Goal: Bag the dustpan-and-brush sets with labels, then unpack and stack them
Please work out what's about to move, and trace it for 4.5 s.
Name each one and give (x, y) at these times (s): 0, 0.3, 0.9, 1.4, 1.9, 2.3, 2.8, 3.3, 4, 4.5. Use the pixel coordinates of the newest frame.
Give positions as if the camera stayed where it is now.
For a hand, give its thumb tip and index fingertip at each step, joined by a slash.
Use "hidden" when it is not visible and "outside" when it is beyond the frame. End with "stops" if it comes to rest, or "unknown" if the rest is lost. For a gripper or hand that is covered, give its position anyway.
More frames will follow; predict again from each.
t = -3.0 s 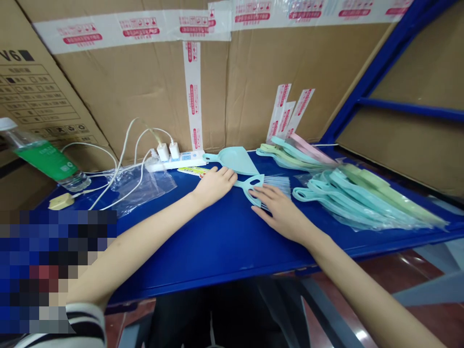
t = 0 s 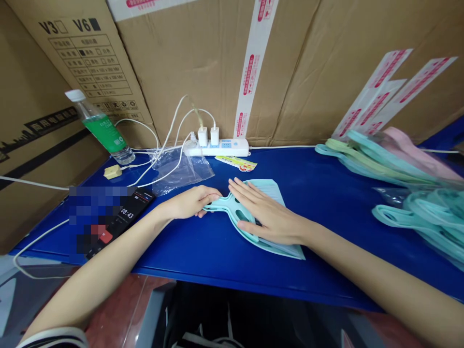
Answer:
light blue dustpan: (260, 218) (259, 219) (247, 220) (244, 221) (245, 220) (246, 219) (244, 218) (245, 219) (261, 209) (275, 200)
light blue hand brush: (251, 214) (250, 214) (241, 213) (239, 214) (240, 214) (240, 213) (239, 213) (239, 213) (252, 204) (265, 195)
yellow-green paper label: (236, 163) (236, 163) (236, 163) (239, 164) (250, 200) (257, 218) (256, 217) (257, 218) (272, 208) (286, 201)
clear plastic bag: (179, 171) (179, 171) (179, 171) (179, 171) (179, 171) (179, 171) (179, 171) (179, 171) (179, 171) (189, 174)
left hand: (221, 198)/(220, 208) (222, 199)/(219, 209) (209, 202)/(204, 213) (206, 203)/(202, 213) (208, 204)/(200, 213) (209, 203)/(199, 211) (207, 203)/(198, 212) (223, 199)/(206, 208) (217, 179)/(215, 196) (211, 189)/(208, 189)
right hand: (232, 225)/(223, 187) (232, 226)/(223, 188) (248, 180)/(235, 174) (250, 172)/(253, 173) (266, 218)/(254, 217) (257, 234)/(244, 202) (246, 240)/(238, 197) (266, 204)/(265, 171) (273, 198)/(271, 166) unknown

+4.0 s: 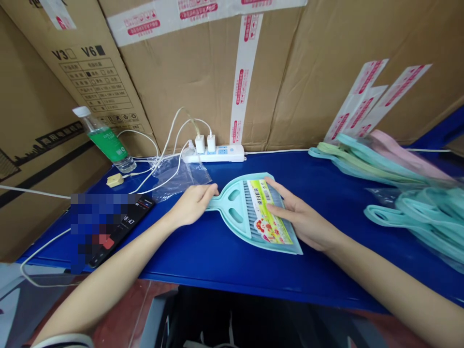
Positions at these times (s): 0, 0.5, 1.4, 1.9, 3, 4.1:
light blue dustpan: (255, 213) (269, 204) (289, 191) (280, 201) (261, 206) (225, 204)
light blue hand brush: (247, 208) (260, 199) (280, 186) (270, 198) (253, 202) (219, 201)
yellow-green paper label: (267, 212) (280, 204) (302, 191) (290, 200) (273, 205) (252, 205)
clear plastic bag: (180, 179) (187, 181) (215, 216) (208, 202) (226, 205) (234, 208)
left hand: (213, 185)/(212, 201) (208, 194)/(206, 194) (224, 220)/(216, 224) (213, 198)/(209, 206) (204, 190)/(204, 199) (175, 187)/(179, 193)

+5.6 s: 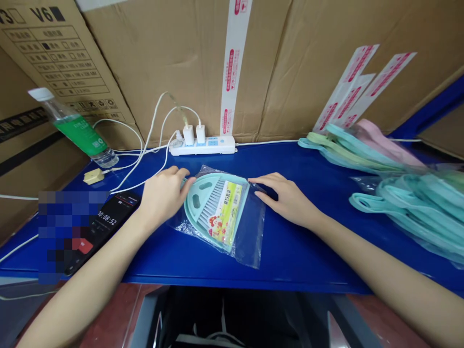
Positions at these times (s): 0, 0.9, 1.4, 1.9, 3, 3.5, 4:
light blue dustpan: (214, 208) (226, 199) (219, 198) (221, 198) (217, 198) (224, 198) (227, 196)
light blue hand brush: (209, 200) (222, 192) (216, 191) (224, 190) (215, 191) (222, 190) (226, 189)
left hand: (189, 180)/(183, 178) (225, 207)/(227, 185) (228, 220)/(235, 211) (220, 186)/(224, 186) (198, 161)/(215, 164) (212, 227)/(223, 209) (212, 219)/(222, 212)
right hand: (256, 190)/(244, 184) (260, 200)/(247, 187) (259, 213)/(242, 194) (258, 217)/(240, 198) (257, 216)/(237, 189) (260, 219)/(244, 193) (260, 186)/(249, 184)

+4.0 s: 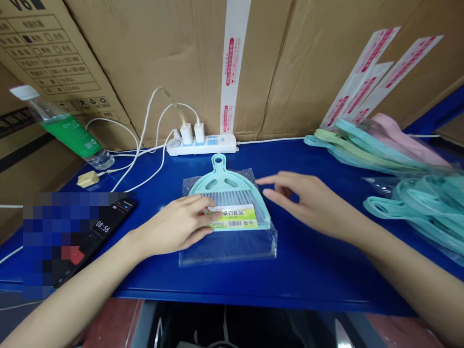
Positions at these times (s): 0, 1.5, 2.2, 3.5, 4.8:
left hand: (210, 227)/(221, 218) (212, 224)/(223, 218) (213, 220)/(220, 219) (200, 226)/(201, 229) (204, 159)/(218, 158)
right hand: (262, 191)/(250, 187) (241, 173)/(248, 178) (260, 238)/(256, 214) (270, 218)/(268, 226) (266, 216)/(267, 217)

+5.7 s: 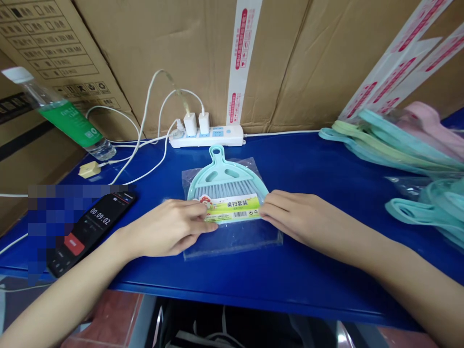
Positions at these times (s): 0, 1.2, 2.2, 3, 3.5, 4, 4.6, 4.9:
light blue dustpan: (226, 193) (237, 193) (242, 196) stops
light blue hand brush: (224, 184) (236, 184) (240, 187) stops
yellow-green paper label: (228, 209) (237, 209) (240, 215) stops
clear plastic bag: (230, 208) (239, 207) (244, 211) stops
left hand: (201, 231)/(217, 231) (202, 222)/(206, 228) (201, 230)/(214, 235) (197, 235)/(203, 245) (194, 235)/(195, 248) (209, 235)/(203, 237) (224, 246)/(231, 231) (228, 248)/(232, 224)
right hand: (266, 212)/(265, 222) (276, 217)/(292, 219) (275, 221)/(282, 220) (275, 224)/(282, 223) (273, 224)/(282, 223) (274, 225)/(281, 223) (276, 223)/(279, 225) (279, 218)/(276, 227)

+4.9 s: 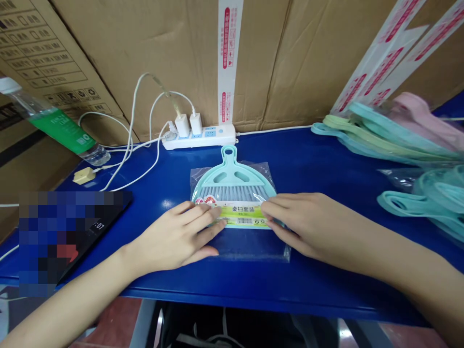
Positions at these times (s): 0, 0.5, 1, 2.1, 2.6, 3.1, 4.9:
yellow-green paper label: (232, 214) (230, 205) (231, 202) (231, 204) stops
left hand: (219, 249)/(224, 225) (223, 253)/(226, 217) (218, 245)/(223, 216) (202, 229)/(227, 224) (207, 223)/(211, 221) (206, 228)/(212, 228) (189, 233)/(183, 250)
right hand: (269, 217)/(267, 225) (269, 217)/(266, 228) (268, 223)/(269, 226) (272, 222)/(267, 229) (264, 220)/(260, 230) (260, 219)/(260, 232) (278, 221)/(285, 234)

